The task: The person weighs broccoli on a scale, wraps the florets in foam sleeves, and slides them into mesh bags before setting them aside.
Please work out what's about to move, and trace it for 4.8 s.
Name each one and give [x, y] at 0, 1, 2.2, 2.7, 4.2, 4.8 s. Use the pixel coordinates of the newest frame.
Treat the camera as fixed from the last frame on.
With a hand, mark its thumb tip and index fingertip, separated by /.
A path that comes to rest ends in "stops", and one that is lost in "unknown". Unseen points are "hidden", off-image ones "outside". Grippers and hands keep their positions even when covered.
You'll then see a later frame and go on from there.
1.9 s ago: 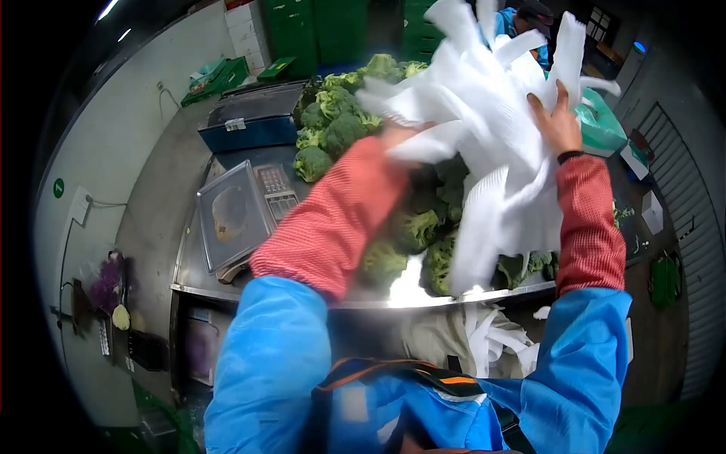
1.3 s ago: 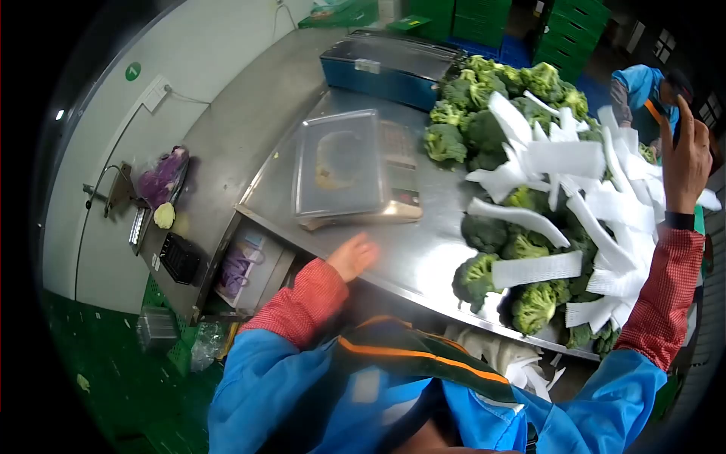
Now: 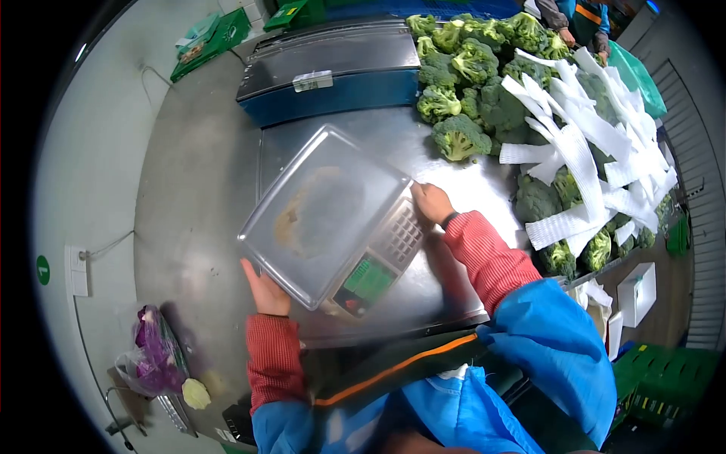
steel digital scale: [337, 225] [379, 218] stops
broccoli head: [459, 137] [459, 137] [488, 163] [459, 166] [425, 191] [425, 191]
small broccoli piece: hidden hidden [486, 281] [466, 302] [535, 268] [528, 251]
white foam net sleeve: hidden hidden [581, 175] [581, 175] [424, 297] [417, 325]
left hand: [241, 260]/[276, 246] [327, 294]/[327, 281] [487, 279]/[485, 267] [472, 305]/[467, 291] [424, 244]/[428, 233] [410, 288]/[416, 280]
right hand: [413, 187]/[417, 195] [476, 131]/[488, 130] [497, 183]/[507, 163] [484, 173]/[486, 153] [541, 229]/[545, 222] [531, 260]/[532, 241]

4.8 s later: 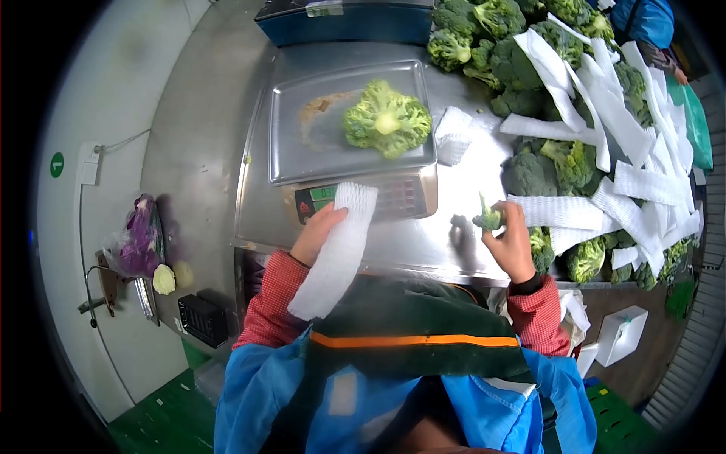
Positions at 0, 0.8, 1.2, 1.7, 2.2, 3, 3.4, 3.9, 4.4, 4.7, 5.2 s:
small broccoli piece: [488, 217] [390, 85] [396, 88] [405, 85] [410, 78] [382, 96] [382, 96] hidden hidden hidden hidden
white foam net sleeve: [337, 250] [329, 254] [335, 247] [336, 255] [342, 261] [352, 263] [347, 223] [365, 167] stops
left hand: [343, 211]/[357, 206] [334, 219]/[346, 213] [344, 214]/[354, 209] [343, 221]/[353, 212] [349, 224]/[360, 216] [355, 228]/[364, 219] [329, 181]/[330, 160] [374, 115]/[365, 111] stops
right hand: [491, 230]/[498, 208] [405, 104]/[375, 77] [410, 107]/[379, 78] [419, 79]/[403, 52] [422, 73]/[420, 70] [387, 86]/[368, 70] [400, 84]/[387, 73] [405, 79]/[397, 72] [407, 98]/[399, 90] [405, 98]/[399, 90] [399, 101]/[398, 91]

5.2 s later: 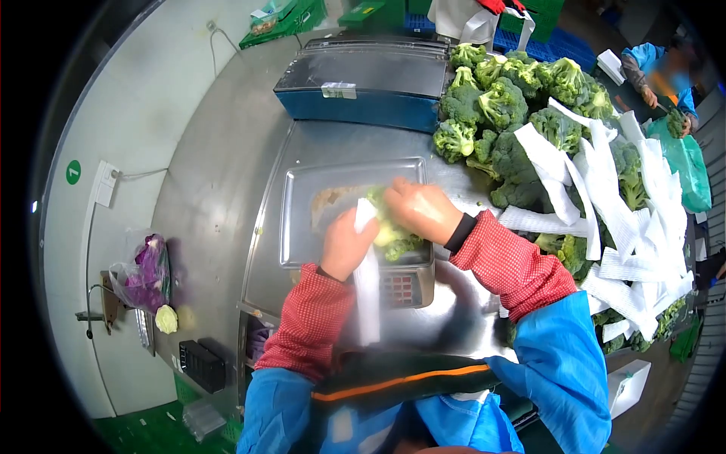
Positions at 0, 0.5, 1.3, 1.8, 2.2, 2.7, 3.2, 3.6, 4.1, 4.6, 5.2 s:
broccoli head: [392, 225] [392, 229] [389, 228] [389, 227] [380, 234] [380, 234] [380, 234] [380, 234] [380, 234] [382, 342] [374, 217]
tiny broccoli floret: hidden hidden [421, 236] [414, 343] stops
white foam net sleeve: [366, 272] [366, 271] [376, 270] [369, 269] [351, 309] [381, 347] [380, 330] [417, 308] [390, 221] [402, 328] [379, 216]
left hand: [375, 221]/[368, 216] [382, 217]/[373, 215] [384, 221]/[373, 218] [380, 221]/[372, 213] [374, 283]/[379, 266] [386, 314]/[402, 313] [370, 298]/[383, 288] [374, 333]/[382, 320] [338, 224]/[362, 221] [347, 316]/[363, 306] [324, 234]/[348, 229]
right hand: [401, 212]/[400, 202] [399, 209]/[400, 202] [402, 261]/[411, 256] [420, 228]/[420, 225] [388, 271]/[397, 241] [396, 303]/[399, 299] [390, 350]/[385, 336] [427, 279]/[416, 273] [413, 172]/[407, 192] [454, 265]/[425, 279] [425, 222]/[408, 240]

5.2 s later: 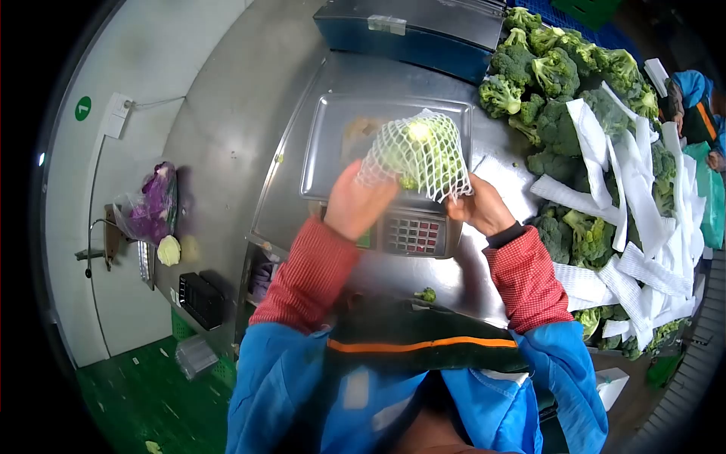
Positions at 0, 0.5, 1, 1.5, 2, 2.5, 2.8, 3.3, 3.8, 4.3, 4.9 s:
broccoli head: [416, 153] [412, 162] [289, 82] [292, 87] [292, 98] stops
white foam net sleeve: [416, 155] [412, 171] [292, 86] [295, 86] [294, 97] stops
broccoli head: [557, 127] [557, 127] [557, 127] [569, 120] [571, 132] [442, 157] [441, 157] [441, 157] [441, 157] [441, 157] [436, 225]
white foam net sleeve: [573, 199] [573, 199] [573, 199] [573, 199] [573, 199] [573, 199] [537, 175] [439, 258] [357, 306] [438, 227] [429, 207]
white foam net sleeve: hidden hidden hidden hidden hidden hidden hidden [460, 254] [448, 263] [439, 270] [439, 270]
left hand: [359, 164]/[386, 162] [408, 180]/[379, 142] [284, 81]/[266, 80] [317, 96]/[299, 79] [387, 184]/[389, 164] [418, 174]/[397, 132] [373, 147]/[356, 113] [460, 193]/[466, 175] [393, 224]/[417, 224] [387, 213]/[389, 210] [379, 160]/[405, 169]
right hand: [468, 170]/[447, 185] [435, 169]/[451, 146] [527, 110]/[536, 90] [550, 141]/[573, 106] [563, 138]/[585, 121] [496, 159]/[517, 139] [543, 179]/[545, 174] [479, 179]/[493, 151] [419, 256]/[419, 252] [486, 197]/[477, 194] [496, 176]/[468, 185]

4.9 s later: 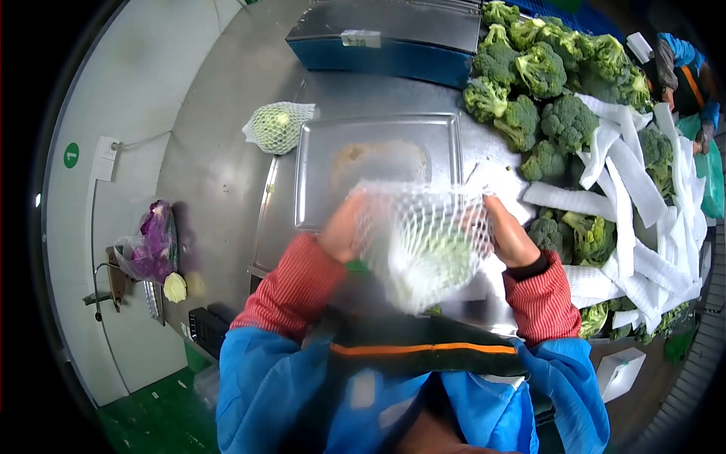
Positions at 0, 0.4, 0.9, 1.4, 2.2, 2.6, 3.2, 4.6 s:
broccoli head: [431, 255] [425, 290] [398, 177] [303, 86] [258, 61] stops
white foam net sleeve: [422, 236] [420, 289] [401, 181] [310, 89] [258, 59] stops
broccoli head: [568, 123] [568, 123] [568, 123] [568, 123] [503, 107] [438, 202] stops
white foam net sleeve: [598, 153] [598, 153] [598, 153] [598, 153] [555, 115] [481, 176] [453, 253] [437, 172]
left hand: [368, 190]/[395, 195] [379, 258]/[389, 242] [363, 177]/[368, 164] [283, 90]/[291, 82] [320, 142]/[325, 136] [344, 197]/[348, 189] [442, 232]/[446, 209] [384, 165]/[377, 149]
right hand: [488, 193]/[461, 204] [447, 268]/[435, 252] [456, 192]/[460, 188] [502, 110]/[524, 79] [490, 146]/[491, 129] [419, 238]/[419, 222] [467, 239]/[483, 220] [494, 157]/[489, 161]

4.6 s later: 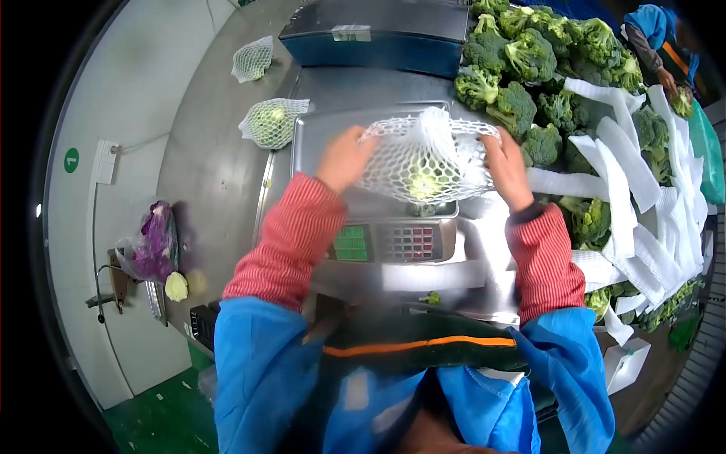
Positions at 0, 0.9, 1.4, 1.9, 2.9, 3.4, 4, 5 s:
broccoli head: [425, 182] [410, 277] [407, 183] [316, 91] [312, 80] stops
white foam net sleeve: [428, 157] [409, 272] [402, 181] [319, 91] [310, 80] stops
broccoli head: [513, 109] [513, 109] [513, 109] [513, 109] [418, 151] [423, 147] stops
white foam net sleeve: [485, 171] [485, 171] [485, 171] [485, 171] [485, 171] [467, 242] [369, 265] [395, 210]
left hand: [376, 153]/[369, 138] [366, 240]/[385, 229] [345, 198]/[342, 186] [292, 109]/[288, 96] [357, 171]/[362, 161] [456, 241]/[454, 219] [374, 184]/[400, 179] [396, 214]/[416, 205]
right hand: [484, 139]/[480, 144] [445, 238]/[422, 237] [457, 170]/[460, 185] [426, 144]/[438, 106] [447, 162]/[462, 136] [485, 240]/[486, 226] [410, 198]/[413, 194] [467, 182]/[442, 175]

